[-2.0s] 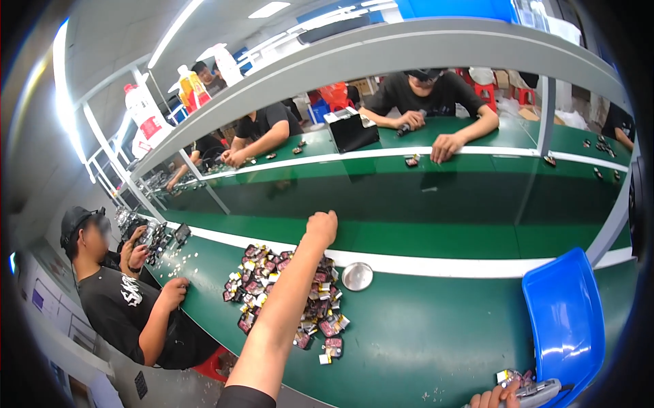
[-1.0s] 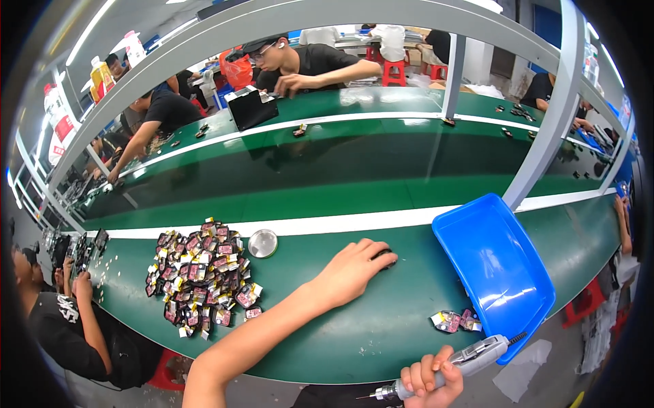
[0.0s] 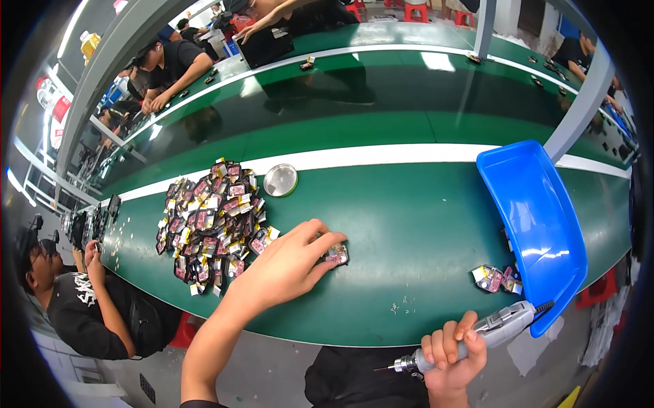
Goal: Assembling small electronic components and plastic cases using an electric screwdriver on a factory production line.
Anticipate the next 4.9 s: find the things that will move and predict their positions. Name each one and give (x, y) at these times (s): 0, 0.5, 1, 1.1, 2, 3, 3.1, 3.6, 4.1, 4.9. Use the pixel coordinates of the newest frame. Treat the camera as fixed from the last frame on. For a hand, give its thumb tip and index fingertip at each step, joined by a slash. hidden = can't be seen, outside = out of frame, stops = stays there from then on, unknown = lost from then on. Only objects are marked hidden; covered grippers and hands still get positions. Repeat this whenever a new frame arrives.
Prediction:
grey electric screwdriver: (478, 335) (469, 337) (463, 338) (457, 341) (474, 312) (455, 305) (461, 305) (505, 352) (545, 355) (558, 346)
blue plastic tray: (533, 226) (533, 226) (533, 226) (533, 226) (533, 226) (533, 226) (533, 226) (533, 226) (528, 230) (562, 228)
black case with red circuit board and battery: (335, 254) (335, 260) (340, 275) (353, 288) (386, 331) (390, 333) (386, 337) hidden hidden hidden
bunch of three black cases with circuit boards: (499, 277) (499, 277) (499, 277) (499, 277) (499, 277) (499, 277) (499, 277) (499, 277) (499, 277) (514, 253)
left hand: (335, 265)/(341, 240) (333, 279)/(346, 254) (327, 283)/(339, 266) (337, 295)/(349, 278) (364, 343)/(376, 327) (371, 349)/(381, 325) (366, 347)/(380, 322) (172, 232)/(173, 232) (428, 311)/(447, 285) (498, 287)/(516, 270)
right hand: (471, 328)/(462, 338) (462, 332)/(454, 338) (453, 337)/(446, 341) (442, 342)/(435, 345) (503, 305)/(480, 317) (412, 318)/(424, 320) (418, 324)/(428, 323) (502, 356)/(488, 358) (552, 341)/(547, 338) (578, 324)/(576, 326)

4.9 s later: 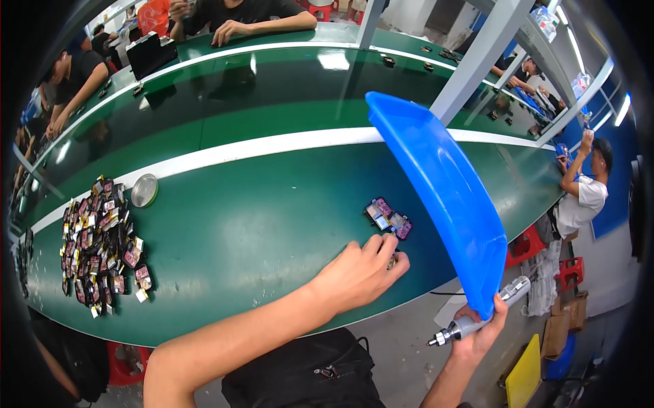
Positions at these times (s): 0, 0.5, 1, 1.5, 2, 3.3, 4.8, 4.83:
grey electric screwdriver: (478, 316) (477, 336) (473, 336) (476, 332) (444, 327) (382, 322) (328, 313) (329, 314)
blue plastic tray: (450, 199) (482, 203) (446, 212) (447, 221) (410, 220) (410, 206) stops
bunch of three black cases with circuit boards: (389, 233) (401, 221) (376, 200) (375, 194) (447, 225) (407, 217) stops
left hand: (380, 270)/(398, 249) (399, 228)/(414, 204) (400, 230)/(399, 210) (380, 193)/(378, 182) (458, 220)/(457, 215) (259, 290)/(267, 278) (234, 333)/(248, 337) (234, 334)/(248, 337)
right hand: (496, 290)/(494, 293) (503, 318)/(500, 316) (487, 318)/(479, 313) (481, 319)/(477, 311) (430, 319)/(433, 308) (402, 322)/(376, 300) (378, 293)/(373, 298) (379, 292)/(372, 299)

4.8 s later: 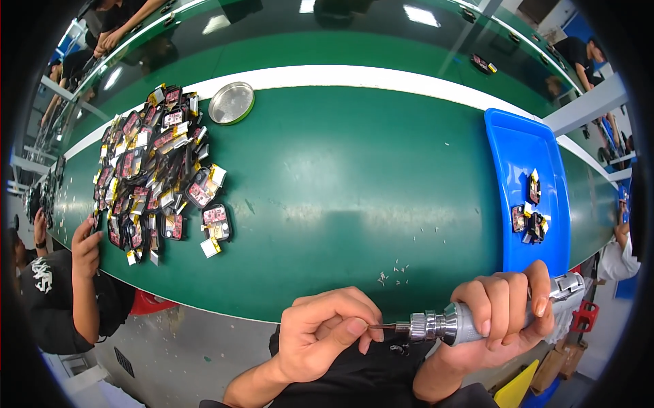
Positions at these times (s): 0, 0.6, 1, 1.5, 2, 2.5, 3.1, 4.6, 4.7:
grey electric screwdriver: (490, 312) (508, 299) (518, 279) (535, 271) (507, 278) (464, 311) (388, 350) (416, 308) (416, 309)
black case with red circuit board and battery: (482, 64) (482, 64) (482, 64) (430, 77) (391, 103) (316, 282) (361, 302) (386, 313) (385, 310)
left hand: (360, 320)/(373, 323) (383, 314)/(382, 314) (413, 216)/(418, 187) (459, 73)/(453, 57) (416, 93)/(426, 73) (290, 293)/(298, 268) (319, 320)/(324, 299) (329, 319)/(329, 303) (328, 320)/(327, 304)
right hand: (551, 302)/(540, 307) (543, 293)/(531, 301) (525, 274)/(516, 275) (508, 280)/(497, 276) (514, 277)/(504, 273) (491, 307)/(485, 304) (343, 349)/(344, 344) (402, 343)/(409, 328) (398, 346)/(406, 329)

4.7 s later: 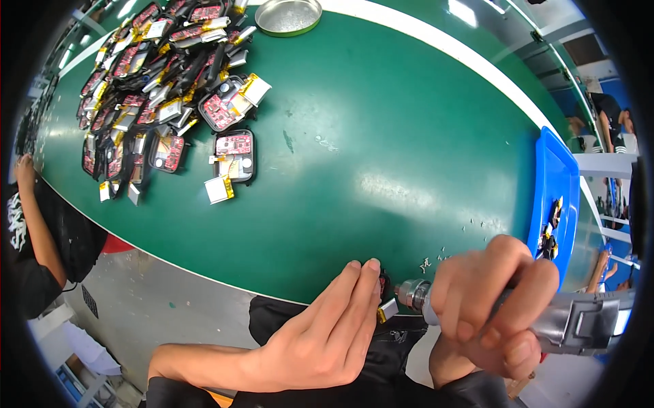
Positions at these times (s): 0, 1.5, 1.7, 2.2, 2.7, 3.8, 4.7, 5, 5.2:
grey electric screwdriver: (521, 316) (558, 308) (477, 181) (508, 142) (502, 142) stops
pile of black cases with circuit boards: (166, 94) (166, 94) (166, 94) (166, 94) (166, 94) (153, 91) (140, 117) stops
left hand: (356, 304)/(361, 286) (101, 106)/(82, 83) (92, 166)/(72, 148) (84, 171)/(74, 151) (84, 172)/(77, 151) (109, 149)/(90, 130) (95, 134)/(69, 138) (84, 144)/(64, 145) (87, 139)/(71, 131)
right hand: (525, 357)/(503, 336) (554, 310)/(521, 295) (504, 128)/(455, 144) (525, 121)/(463, 124) (510, 142)/(456, 131) (147, 30)/(180, 3) (96, 84)/(117, 48) (89, 96)/(89, 63) (87, 107)/(71, 87)

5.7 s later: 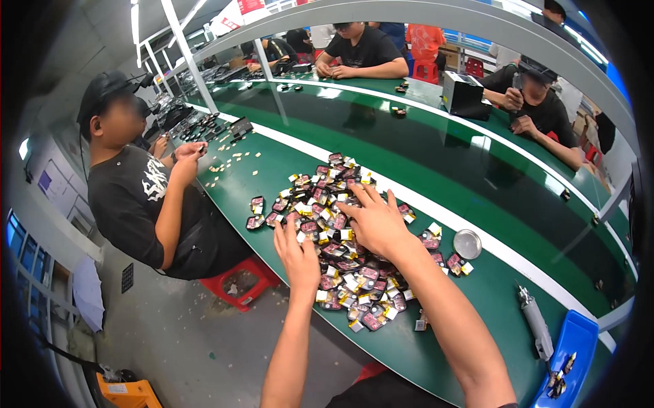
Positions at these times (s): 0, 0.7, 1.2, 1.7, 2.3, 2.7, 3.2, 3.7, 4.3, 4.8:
grey electric screwdriver: (535, 322) (535, 322) (535, 322) (535, 322) (531, 324) outside outside outside outside outside
left hand: (305, 238)/(292, 216) (307, 267)/(289, 245) (351, 280)/(321, 252) (343, 282)/(323, 253) (512, 311)/(532, 307) outside (453, 374)/(469, 368) (460, 361)/(478, 360) (470, 400)/(471, 403) (471, 401)/(466, 407)
right hand: (356, 219)/(346, 205) (418, 305)/(441, 262) (379, 285)/(396, 239) (421, 285)/(434, 245) outside outside/(521, 398) outside/(530, 405) outside/(528, 406) (561, 399)/(553, 400) (552, 398)/(545, 400)

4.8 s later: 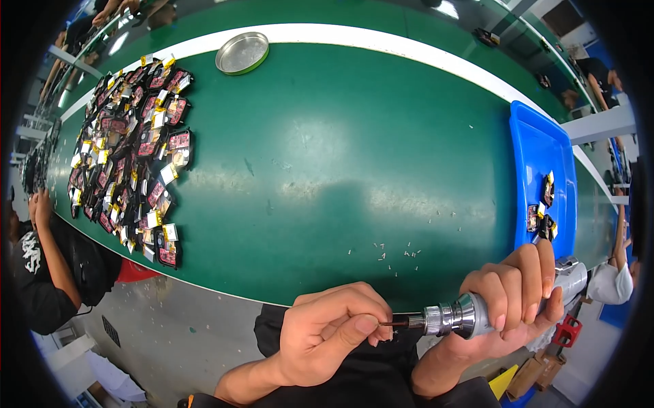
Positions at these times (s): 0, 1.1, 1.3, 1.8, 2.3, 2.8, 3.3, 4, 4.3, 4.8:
grey electric screwdriver: (501, 304) hidden hidden (533, 279) (523, 274) (507, 263) (513, 276) (510, 295) (514, 291) (506, 264)
left hand: (374, 318)/(380, 323) (391, 279)/(392, 287) (386, 300)/(388, 309) (388, 287)/(396, 299) (316, 229)/(332, 227) (330, 256)/(341, 235) (329, 267)/(322, 273) (376, 311)/(379, 320) (388, 301)/(385, 304) (369, 44)/(364, 31)
right hand: (561, 286)/(547, 286) (532, 265)/(520, 225) (530, 296)/(525, 263) (554, 279)/(545, 258) (548, 267)/(543, 246) (527, 252)/(518, 232) (537, 267)/(531, 252) (549, 287)/(544, 267) (549, 290)/(542, 272) (522, 256)/(515, 244)

